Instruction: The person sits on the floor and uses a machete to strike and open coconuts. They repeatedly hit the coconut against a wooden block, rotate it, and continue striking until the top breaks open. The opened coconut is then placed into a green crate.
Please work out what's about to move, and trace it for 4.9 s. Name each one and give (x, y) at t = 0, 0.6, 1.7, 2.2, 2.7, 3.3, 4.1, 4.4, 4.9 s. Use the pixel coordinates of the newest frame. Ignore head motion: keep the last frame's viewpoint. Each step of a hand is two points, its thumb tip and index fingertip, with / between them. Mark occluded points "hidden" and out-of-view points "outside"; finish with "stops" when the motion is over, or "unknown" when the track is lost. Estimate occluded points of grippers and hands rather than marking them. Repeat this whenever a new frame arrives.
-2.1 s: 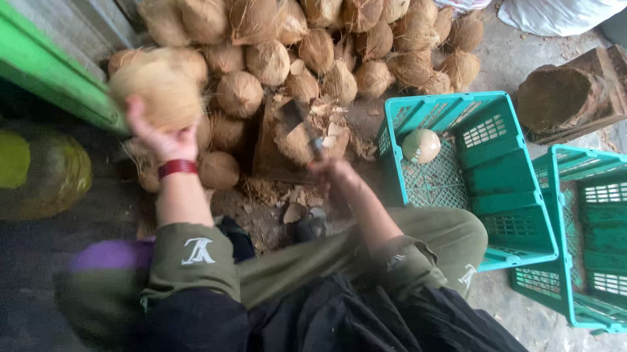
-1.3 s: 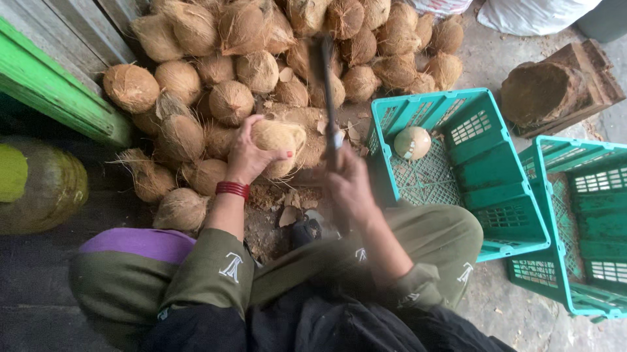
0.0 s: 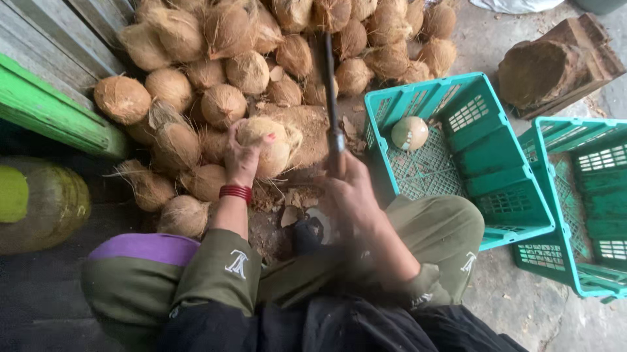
brown coconut: (264, 147) (264, 150) (268, 150) (259, 149) (268, 153) (268, 146) (271, 143) (269, 144) (280, 137)
machete: (331, 103) (296, 134) (306, 145) (301, 151) (329, 133) (308, 151) (315, 114) (321, 147) (319, 142)
left hand: (271, 137)/(245, 121) (250, 131)/(249, 125) (274, 155)/(264, 121) (274, 162)/(250, 120) (279, 178)/(249, 115) (285, 170)/(255, 112) (288, 161)/(263, 106) (289, 158)/(251, 113) (294, 165)/(267, 113)
right hand: (325, 182)/(330, 174) (302, 199)/(300, 184) (309, 197)/(313, 191) (308, 201)/(307, 194) (324, 184)/(326, 177) (309, 195)/(310, 190) (311, 186)/(318, 181) (316, 191)/(317, 184) (317, 189)/(317, 181)

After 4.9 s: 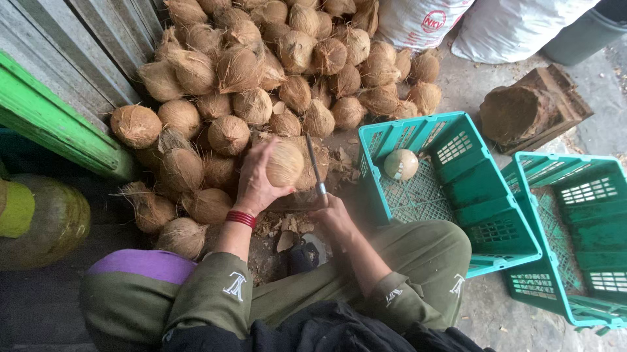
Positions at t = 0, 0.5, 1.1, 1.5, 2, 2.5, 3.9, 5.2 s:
brown coconut: (279, 163) (268, 165) (266, 171) (270, 176) (277, 173) (274, 171) (270, 171) (275, 166)
machete: (315, 169) (304, 171) (304, 171) (308, 178) (293, 173) (302, 175) (293, 159) (293, 172)
left hand: (292, 191)/(268, 140) (287, 194)/(257, 141) (283, 195)/(248, 149) (284, 189)/(252, 144) (290, 198)/(275, 144) (292, 191)/(270, 139) (285, 188)/(264, 143) (291, 183)/(274, 137)
right hand: (313, 215)/(313, 207) (307, 218)/(308, 203) (303, 220)/(301, 201) (304, 217)/(295, 200) (298, 228)/(300, 217) (304, 225)/(308, 218) (307, 219)/(306, 206) (308, 214)/(306, 208)

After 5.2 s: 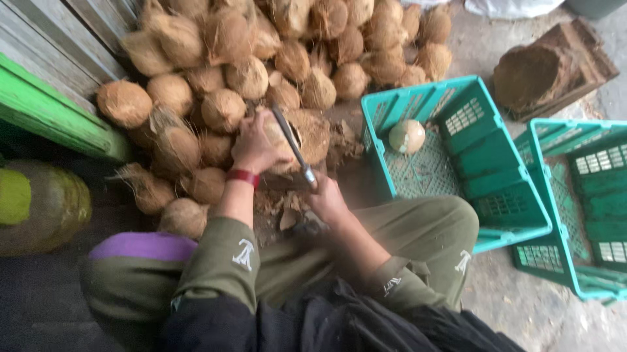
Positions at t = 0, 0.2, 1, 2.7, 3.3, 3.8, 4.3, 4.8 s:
machete: (293, 147) (324, 147) (305, 155) (302, 149) (318, 126) (299, 147) (307, 149) (308, 145)
left hand: (291, 158)/(272, 110) (278, 164)/(256, 117) (295, 165)/(271, 119) unknown
right hand: (309, 190)/(308, 184) (315, 191)/(320, 188) (304, 198)/(304, 192) (306, 194)/(308, 188) (308, 183)/(311, 178) (302, 197)/(307, 190) stops

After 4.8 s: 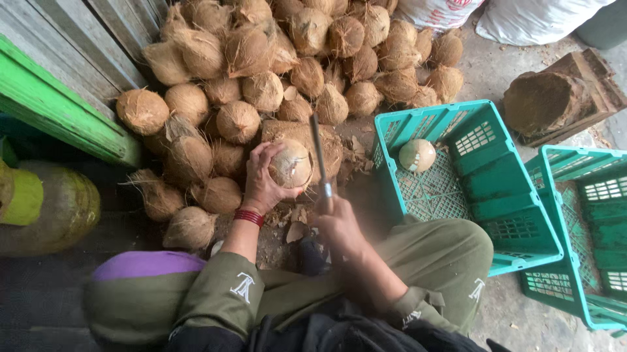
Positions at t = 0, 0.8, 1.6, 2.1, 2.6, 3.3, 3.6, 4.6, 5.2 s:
brown coconut: (287, 165) (274, 161) (277, 163) (280, 154) (277, 158) (271, 155) (278, 157) (282, 165) (276, 161)
machete: (320, 161) (309, 177) (309, 148) (301, 157) (320, 157) (315, 165) (312, 167) (316, 170) (302, 165)
left hand: (303, 191)/(280, 144) (296, 181)/(269, 137) (293, 183)/(269, 137) (300, 179)/(269, 129) (298, 176)/(273, 130) (292, 171)/(263, 128) (295, 179)/(265, 128) (297, 178)/(266, 139) (300, 176)/(269, 132)
right hand: (314, 216)/(318, 209) (310, 219)/(314, 214) (310, 209)/(313, 203) (311, 208)/(309, 197) (312, 202)/(313, 198) (313, 212)/(312, 208) (315, 214)/(321, 210) (320, 215)/(323, 210) (313, 214)/(311, 205)

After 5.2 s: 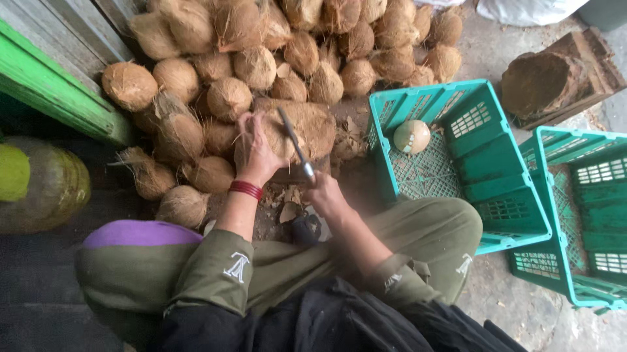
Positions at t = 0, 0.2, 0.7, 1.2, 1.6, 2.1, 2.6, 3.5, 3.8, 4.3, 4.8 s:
machete: (296, 145) (287, 135) (302, 124) (329, 109) (299, 148) (311, 150) (297, 130) (317, 153) (306, 150) (290, 138) (307, 146)
left hand: (294, 156)/(261, 110) (291, 156)/(259, 112) (286, 160)/(264, 115) (289, 165)/(268, 120) (285, 153)/(272, 128) (286, 166)/(270, 131) (294, 154)/(261, 128) (296, 162)/(278, 129) (289, 150)/(253, 126) (282, 166)/(275, 120) (290, 162)/(279, 126)
right hand: (306, 193)/(305, 185) (305, 191)/(305, 178) (304, 185)/(308, 175) (311, 178)/(318, 175) (302, 196)/(306, 191) (304, 197)/(305, 190) (304, 186)/(306, 178) (312, 196)/(319, 197) (307, 198)/(310, 194) (317, 184)/(312, 171) (310, 192)/(309, 181)

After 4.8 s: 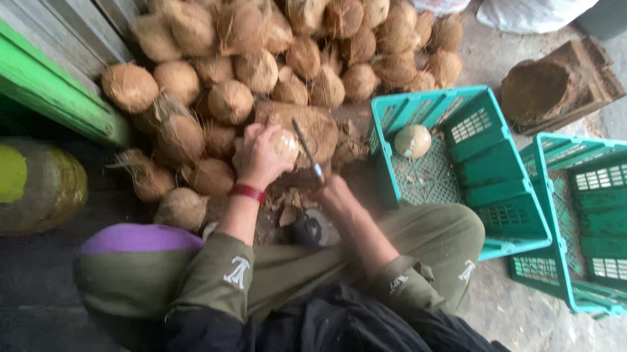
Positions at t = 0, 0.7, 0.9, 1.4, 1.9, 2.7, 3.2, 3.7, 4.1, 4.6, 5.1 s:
brown coconut: (274, 147) (271, 147) (276, 148) (269, 149) (259, 146) (277, 141) (282, 150) (281, 148) (285, 148) (278, 147) (266, 146)
machete: (308, 152) (313, 157) (307, 127) (301, 147) (315, 154) (307, 152) (310, 154) (314, 137) (319, 150) (325, 156) (300, 163)
left hand: (291, 167)/(280, 131) (286, 167)/(273, 130) (289, 167)/(282, 129) (277, 169)/(276, 133) (280, 161)/(252, 131) (296, 158)/(276, 119) (296, 169)/(281, 130) (292, 173)/(284, 136) (293, 175)/(292, 138) (291, 172)/(283, 134) (282, 162)/(247, 125)
right hand: (311, 198)/(309, 186) (310, 201)/(315, 196) (311, 196)/(316, 186) (302, 200)/(308, 192) (308, 201)/(313, 199) (309, 189)/(311, 177) (303, 206)/(310, 198) (310, 204)/(313, 191) (313, 203)/(320, 195) (316, 200)/(320, 196) (303, 208)/(309, 203)

